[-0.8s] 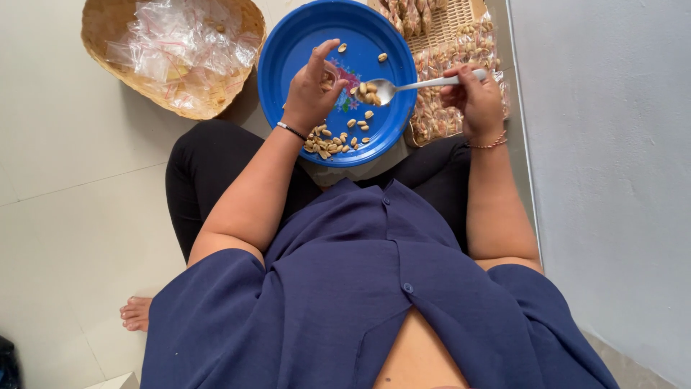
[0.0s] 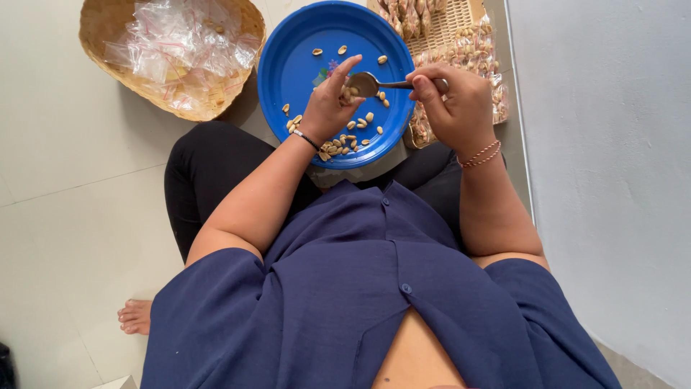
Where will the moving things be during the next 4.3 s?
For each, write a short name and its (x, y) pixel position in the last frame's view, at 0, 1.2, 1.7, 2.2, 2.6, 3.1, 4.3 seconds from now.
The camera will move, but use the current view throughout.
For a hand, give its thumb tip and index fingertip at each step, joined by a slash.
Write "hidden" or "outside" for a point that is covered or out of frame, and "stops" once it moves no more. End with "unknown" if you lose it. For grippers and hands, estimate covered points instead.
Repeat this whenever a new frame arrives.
small clear plastic bag of peanuts: (348, 95) (332, 100) (342, 97) (345, 97) (347, 96) (348, 99) (350, 103)
left hand: (359, 103)/(357, 59) (310, 92)/(338, 36) (348, 101)/(345, 73) (340, 92)/(348, 92) (342, 96)/(342, 87) (344, 99)/(346, 90) (349, 108)/(348, 97)
right hand: (414, 78)/(413, 78) (430, 91)/(440, 75) (347, 101)/(354, 99) (352, 93)/(352, 97) (356, 99)/(356, 91) (354, 101)/(357, 95) (363, 94)/(362, 98)

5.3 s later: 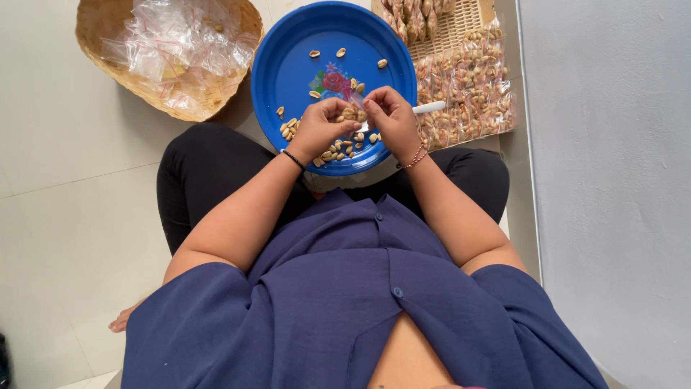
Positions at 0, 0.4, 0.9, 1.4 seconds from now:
small clear plastic bag of peanuts: (351, 112) (351, 112) (362, 102) (359, 106)
left hand: (358, 127)/(353, 111) (356, 124)/(352, 108) (362, 113)/(355, 101) (355, 124)/(356, 82)
right hand: (367, 101)/(366, 103) (362, 105)/(362, 105) (373, 95)/(374, 91) (371, 101)/(373, 95)

